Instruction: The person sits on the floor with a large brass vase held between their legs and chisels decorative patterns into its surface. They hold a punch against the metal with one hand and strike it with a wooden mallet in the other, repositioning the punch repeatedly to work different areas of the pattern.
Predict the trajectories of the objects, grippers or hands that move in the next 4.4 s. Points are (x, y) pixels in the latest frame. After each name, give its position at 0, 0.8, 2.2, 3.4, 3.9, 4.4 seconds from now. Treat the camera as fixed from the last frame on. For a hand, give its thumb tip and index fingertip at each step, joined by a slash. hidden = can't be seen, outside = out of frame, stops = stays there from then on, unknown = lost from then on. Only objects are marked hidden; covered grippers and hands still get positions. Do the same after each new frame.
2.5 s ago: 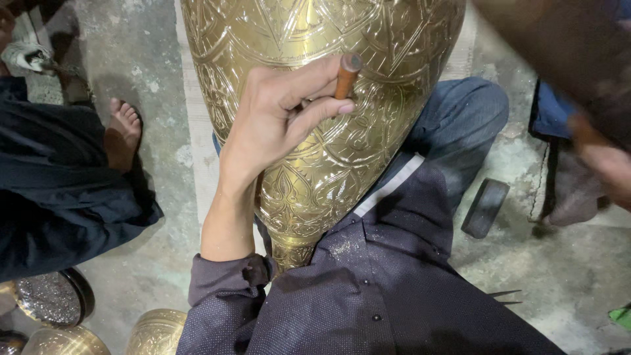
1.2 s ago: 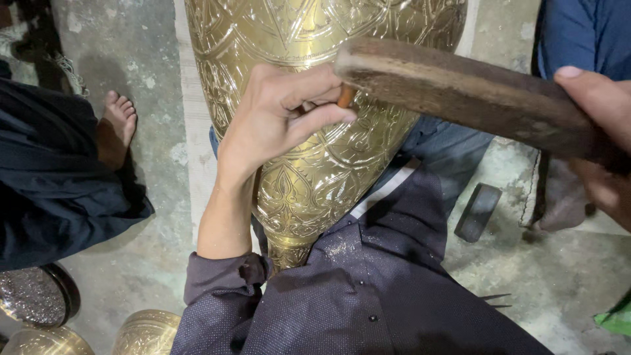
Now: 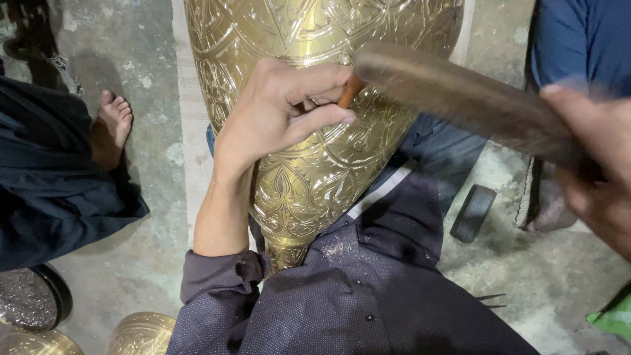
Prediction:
orange-handled metal punch: (350, 92) (339, 15) (390, 21) (382, 28) (383, 25) (395, 33)
wooden mallet: (478, 106) (491, 112) (475, 108) (489, 56) (587, 49) (464, 78)
left hand: (354, 117)/(347, 99) (349, 45)/outside (370, 60)/outside (372, 65)/outside (368, 63)/outside (381, 72)/outside
right hand: (542, 156)/(556, 108) (471, 159)/(496, 134) (460, 145)/(493, 119) (520, 102)/(539, 73) (521, 108)/(533, 69) (487, 122)/(506, 89)

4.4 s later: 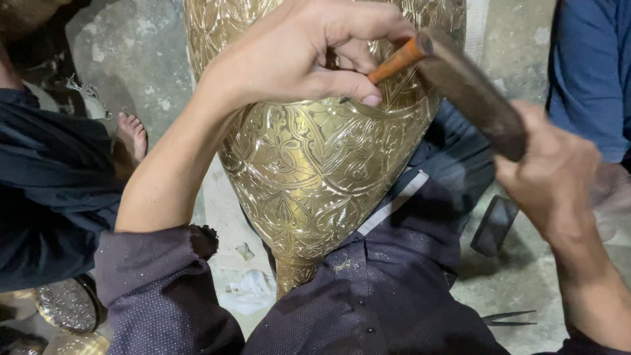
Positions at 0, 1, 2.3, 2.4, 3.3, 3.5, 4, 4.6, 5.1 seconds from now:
orange-handled metal punch: (390, 65) (394, 65) (404, 100) (403, 101) (403, 111) (403, 113) (407, 101) (404, 109) (401, 117)
wooden mallet: (473, 94) (587, 82) (491, 134) (559, 166) (550, 179) (526, 179) (487, 160) (540, 187) (532, 193)
left hand: (379, 103)/(412, 33) (380, 104)/(405, 40) (382, 123)/(426, 80) (376, 127)/(415, 89) (371, 138)/(382, 114) (372, 137)/(377, 116) (388, 134)/(411, 98) (376, 133)/(405, 99) (372, 141)/(388, 117)
right hand: (500, 138)/(518, 105) (521, 135)/(551, 96) (493, 169)/(522, 160) (488, 168)/(512, 162) (467, 176)/(506, 161) (466, 178)/(496, 170) (461, 191)/(487, 167) (481, 178)/(494, 180) (464, 180)/(485, 169)

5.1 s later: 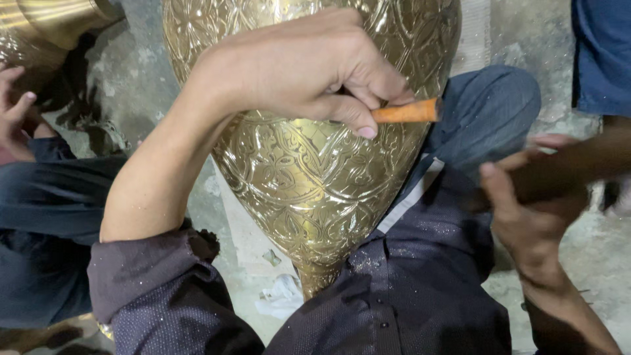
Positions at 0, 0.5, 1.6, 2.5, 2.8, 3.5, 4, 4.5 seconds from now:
orange-handled metal punch: (398, 113) (402, 92) (399, 114) (406, 107) (405, 111) (406, 101) (410, 106) (388, 103)
wooden mallet: (562, 170) (471, 135) (491, 142) (561, 163) (493, 138) (572, 156) (494, 139) (488, 130)
left hand: (371, 143)/(384, 114) (384, 130)/(393, 80) (377, 145)/(402, 119) (382, 138)/(390, 107) (383, 142)/(403, 107) (389, 133)/(398, 93) (382, 139)/(378, 109) (368, 124)/(421, 82)
right hand: (483, 164)/(505, 150) (478, 168)/(498, 144) (495, 166)/(513, 151) (495, 159)/(517, 132) (489, 164)/(521, 134) (502, 157)/(527, 137) (494, 182)/(512, 146) (466, 184)/(492, 150)

